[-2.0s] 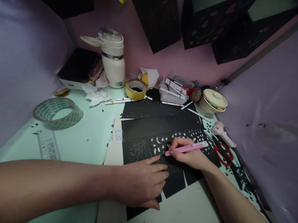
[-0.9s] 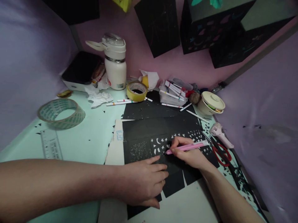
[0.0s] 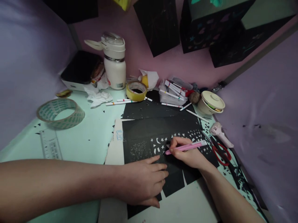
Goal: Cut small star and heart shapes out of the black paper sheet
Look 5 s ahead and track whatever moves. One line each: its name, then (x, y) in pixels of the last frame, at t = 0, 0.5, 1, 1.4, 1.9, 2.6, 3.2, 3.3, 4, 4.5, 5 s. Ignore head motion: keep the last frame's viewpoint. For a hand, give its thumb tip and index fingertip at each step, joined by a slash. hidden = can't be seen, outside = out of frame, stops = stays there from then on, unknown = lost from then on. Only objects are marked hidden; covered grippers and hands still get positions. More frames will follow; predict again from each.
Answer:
pink craft knife: (186, 147) (186, 148) (187, 148) (186, 148) (190, 145) (175, 165) (179, 165) (178, 165) (173, 167) (226, 142) (187, 169)
right hand: (171, 151)/(175, 153) (171, 152)/(173, 154) (172, 151)/(175, 154) (172, 151)/(174, 155) (174, 145)/(171, 140) (166, 156)/(164, 157) (169, 155)/(167, 155) (169, 155)/(166, 156) (168, 156)/(163, 158) (221, 132)/(222, 129) (174, 159)/(173, 157)

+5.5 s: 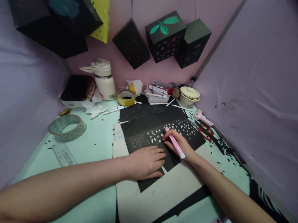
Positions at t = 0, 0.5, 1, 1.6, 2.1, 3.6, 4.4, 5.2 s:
pink craft knife: (175, 143) (175, 145) (173, 144) (177, 139) (189, 130) (192, 132) (175, 142) (175, 144)
left hand: (165, 176)/(164, 163) (164, 176)/(164, 163) (164, 176)/(164, 162) (164, 176)/(165, 162) (164, 177)/(164, 167) (162, 186)/(157, 155) (161, 186)/(157, 155) (161, 187)/(156, 160)
right hand: (165, 142)/(165, 139) (165, 143)/(164, 140) (165, 143)/(164, 140) (167, 137)/(168, 135) (175, 128)/(176, 126) (177, 126)/(176, 128) (161, 140)/(161, 141) (160, 140)/(160, 141)

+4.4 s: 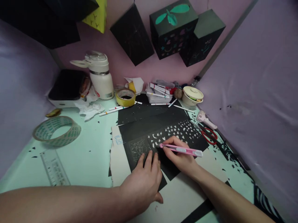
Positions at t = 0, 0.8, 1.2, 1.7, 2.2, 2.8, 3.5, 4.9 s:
pink craft knife: (181, 150) (180, 152) (179, 152) (178, 152) (177, 159) stops
left hand: (165, 198)/(160, 162) (164, 200)/(158, 168) (164, 199)/(158, 165) (166, 199)/(161, 160) stops
right hand: (165, 147)/(164, 148) (163, 146)/(164, 148) (163, 147)/(164, 150) (162, 147)/(163, 151) (160, 150)/(161, 153) (161, 148)/(163, 152) stops

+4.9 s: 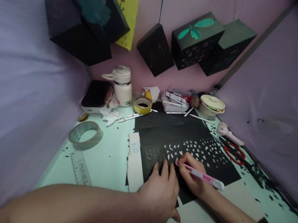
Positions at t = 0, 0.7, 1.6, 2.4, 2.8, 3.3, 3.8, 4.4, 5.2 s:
pink craft knife: (200, 175) (198, 174) (197, 173) (198, 172) (201, 174) (200, 174) (205, 165) (200, 162) (198, 162)
clear plastic ruler: (81, 170) hidden (97, 149) (92, 147) stops
left hand: (183, 219)/(178, 173) (130, 80)/(110, 59) (117, 65)/(104, 70) (181, 197)/(178, 181) (178, 191)/(177, 174) (179, 191)/(177, 174) (179, 196)/(177, 178) (180, 197)/(177, 180) (180, 201)/(177, 181)
right hand: (179, 162)/(182, 168) (179, 162)/(182, 169) (180, 162)/(182, 169) (179, 162)/(182, 168) (179, 162)/(182, 168) (179, 162)/(182, 167) (183, 157)/(184, 158) (186, 167)/(183, 166) (183, 166)/(181, 166)

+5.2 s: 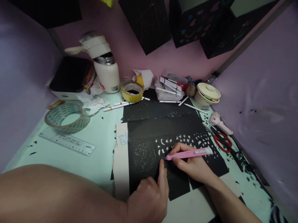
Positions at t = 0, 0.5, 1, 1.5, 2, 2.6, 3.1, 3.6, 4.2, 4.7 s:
pink craft knife: (189, 154) (189, 153) (193, 153) (194, 161) (191, 163) (192, 166) (191, 173) (192, 173) (192, 173) (191, 170)
right hand: (174, 158)/(171, 158) (173, 156)/(171, 156) (175, 152)/(175, 154) (172, 153)/(176, 159) (171, 155)/(174, 160) (171, 156)/(174, 162) (171, 158)/(175, 166) (171, 159)/(175, 167) (171, 158)/(174, 166) (171, 158)/(174, 165)

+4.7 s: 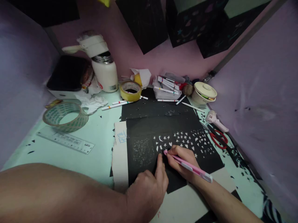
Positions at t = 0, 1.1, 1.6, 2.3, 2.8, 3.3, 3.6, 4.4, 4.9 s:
pink craft knife: (188, 166) (189, 154) (187, 153) stops
right hand: (168, 155)/(172, 161) (172, 155)/(171, 155) stops

